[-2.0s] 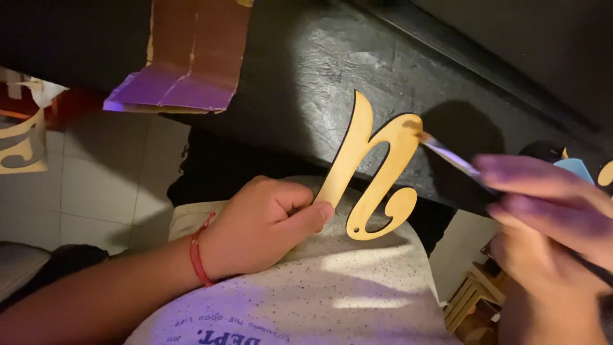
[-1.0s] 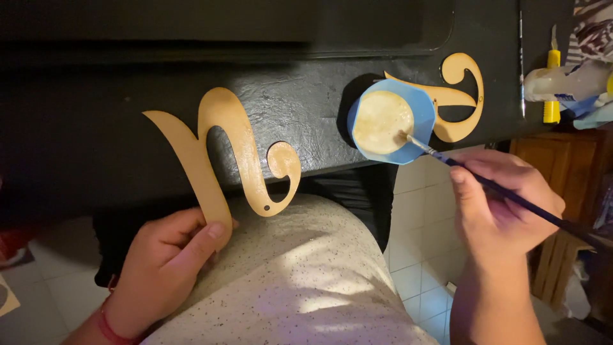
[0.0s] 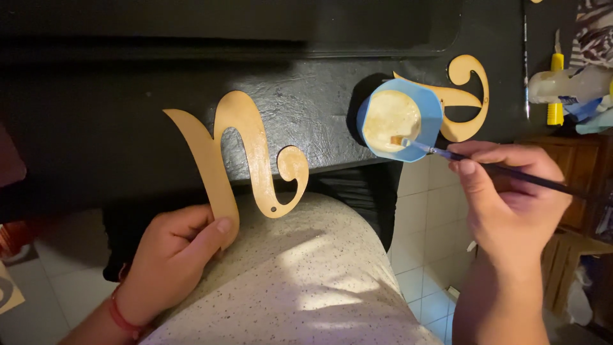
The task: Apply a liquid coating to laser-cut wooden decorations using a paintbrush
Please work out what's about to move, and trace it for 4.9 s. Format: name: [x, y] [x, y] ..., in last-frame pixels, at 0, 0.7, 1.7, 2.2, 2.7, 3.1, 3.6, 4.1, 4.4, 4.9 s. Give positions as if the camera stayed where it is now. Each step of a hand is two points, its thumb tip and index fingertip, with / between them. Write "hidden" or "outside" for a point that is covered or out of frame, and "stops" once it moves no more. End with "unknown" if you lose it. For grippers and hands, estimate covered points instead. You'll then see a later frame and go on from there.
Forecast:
wooden cursive letter n: [258, 153] [257, 158] [255, 152] [250, 152] [253, 159] [261, 163] [263, 168] [262, 166] [262, 168] [271, 166]
black-handled flat paintbrush: [503, 171] [526, 156] [325, 150] [295, 233] [274, 203] [299, 225] [319, 216] [314, 229] [311, 242] [353, 174]
left hand: [228, 222]/[215, 253] [230, 225]/[214, 258] [235, 218]/[192, 248] [230, 219]/[191, 252] [231, 225]/[203, 256] [235, 226]/[201, 252] [235, 225]/[199, 255] [232, 226]/[194, 254] [232, 225]/[193, 254] [231, 221]/[199, 247]
right hand: [462, 160]/[483, 162] [550, 150]/[536, 161] [315, 145]/[324, 136] [256, 237]/[257, 220] [242, 201]/[241, 184] [268, 222]/[264, 214] [279, 205]/[281, 199] [263, 213]/[269, 206] [261, 226]/[259, 213] [345, 179]/[359, 167]

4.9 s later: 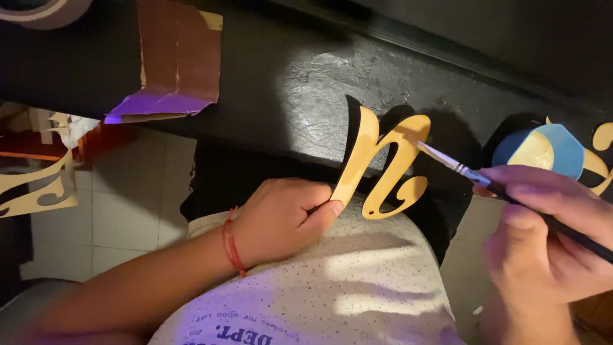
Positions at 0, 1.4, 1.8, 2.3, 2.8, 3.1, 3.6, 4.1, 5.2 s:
black-handled flat paintbrush: [522, 203] [514, 200] [515, 205] [526, 200] [521, 175] [515, 202] [514, 195] [481, 206] [459, 134]
right hand: [518, 205]/[523, 198] [475, 177]/[491, 181] [468, 191]/[487, 188] [492, 182]/[504, 183] [486, 156]/[503, 155] [468, 183]/[489, 182] [470, 168]/[481, 171] [426, 189]/[436, 188] [408, 134]/[424, 125]

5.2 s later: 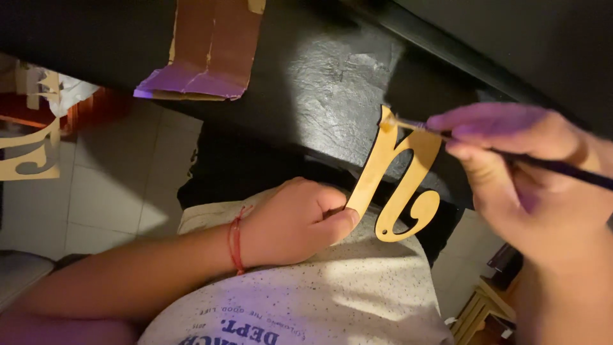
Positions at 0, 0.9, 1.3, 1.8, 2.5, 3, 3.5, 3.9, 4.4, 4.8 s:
wooden cursive letter n: [414, 177] [410, 180] [411, 180] [409, 183] [421, 160] [418, 161] [423, 160] stops
black-handled flat paintbrush: [503, 154] [499, 166] [507, 124] [512, 125] [473, 268] [495, 164] [453, 278] [488, 218] [427, 276] [483, 221]
left hand: [354, 214]/[313, 219] [351, 214]/[310, 222] [353, 216]/[313, 224] [351, 216]/[312, 227] [358, 221]/[323, 227] stops
right hand: [447, 147]/[466, 140] [487, 172]/[478, 156] [475, 121]/[480, 115] [526, 128]/[536, 126] [417, 221]/[423, 223] [470, 158]/[489, 155] [415, 251]/[427, 249] [445, 211]/[458, 203] [415, 282]/[414, 274] [440, 206]/[446, 206]

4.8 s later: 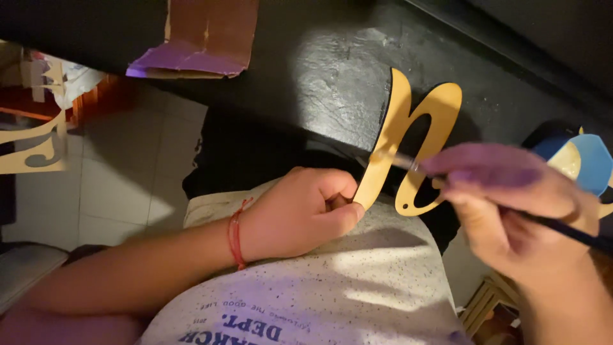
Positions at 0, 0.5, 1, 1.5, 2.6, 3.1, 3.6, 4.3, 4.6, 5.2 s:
wooden cursive letter n: [432, 146] [428, 143] [427, 145] [428, 150] [438, 141] [433, 141] [431, 141] [436, 154] [436, 154] [420, 144]
black-handled flat paintbrush: [498, 203] [416, 258] [508, 193] [515, 168] outside outside outside [516, 273] [501, 257] [491, 251]
left hand: [358, 209]/[331, 215] [364, 202]/[327, 214] [357, 210]/[334, 217] [354, 213]/[333, 220] [361, 225]/[353, 228] [360, 222]/[361, 221] [358, 221]/[359, 221] [331, 218]/[339, 213] [345, 144]/[409, 132] [343, 126]/[353, 110]
right hand: [451, 189]/[457, 188] [403, 272]/[403, 263] [466, 175]/[500, 195] [479, 159]/[489, 153] outside [605, 238]/outside outside [519, 295]/[539, 287] [475, 244]/[491, 247] [479, 250]/[498, 251]

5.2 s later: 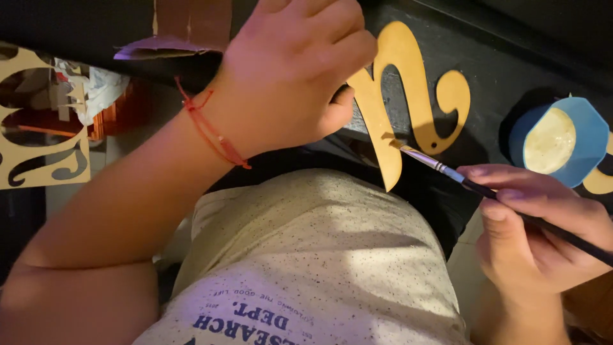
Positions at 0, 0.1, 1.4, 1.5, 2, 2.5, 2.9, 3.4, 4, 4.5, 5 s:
wooden cursive letter n: [417, 91] [412, 81] [398, 63] [400, 62] [395, 53] [391, 47] [390, 47] [391, 51] [395, 52] stops
black-handled flat paintbrush: [503, 201] [500, 200] [495, 209] [503, 198] [501, 199] [494, 193] [469, 121] [499, 197] [495, 200] [490, 212] [490, 223]
left hand: [340, 84]/[346, 62] [335, 82]/[340, 57] [317, 71]/[321, 55] [312, 71]/[319, 57] [312, 56]/[320, 54] [299, 45]/[312, 58] [308, 40]/[312, 56] [305, 60]/[323, 49] [303, 61]/[320, 51] [305, 61]/[319, 49] [304, 67]/[318, 53]
right hand: [489, 200]/[511, 202] [486, 197]/[505, 200] [487, 224]/[496, 221] [522, 205]/[529, 214] [567, 218]/[528, 212] [501, 201]/[487, 196] [451, 126]/[463, 122] [527, 197]/[504, 191] [565, 221]/[525, 210] [510, 236]/[497, 218] [484, 232]/[471, 206]

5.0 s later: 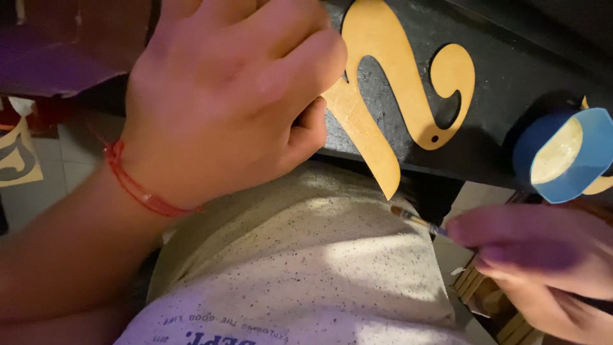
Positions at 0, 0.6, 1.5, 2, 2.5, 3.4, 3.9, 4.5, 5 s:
wooden cursive letter n: [404, 75] [409, 71] [390, 66] [387, 70] [383, 70] [417, 73] [442, 103] [434, 90] [423, 65]
black-handled flat paintbrush: [498, 259] [493, 174] [493, 186] [477, 135] [493, 238] [525, 253] [533, 256] [582, 138] [524, 165]
left hand: [284, 82]/[303, 69] [289, 72]/[307, 62] [277, 66]/[282, 88] [279, 61]/[285, 84] [266, 64]/[274, 93] [255, 58]/[292, 87] [326, 103]/[344, 98] [324, 77]/[339, 92] [308, 57]/[321, 84]
right hand: [490, 267]/[477, 238] [500, 176]/[493, 177] [476, 187]/[491, 181] [459, 153]/[474, 151] [477, 252]/[482, 234] unknown

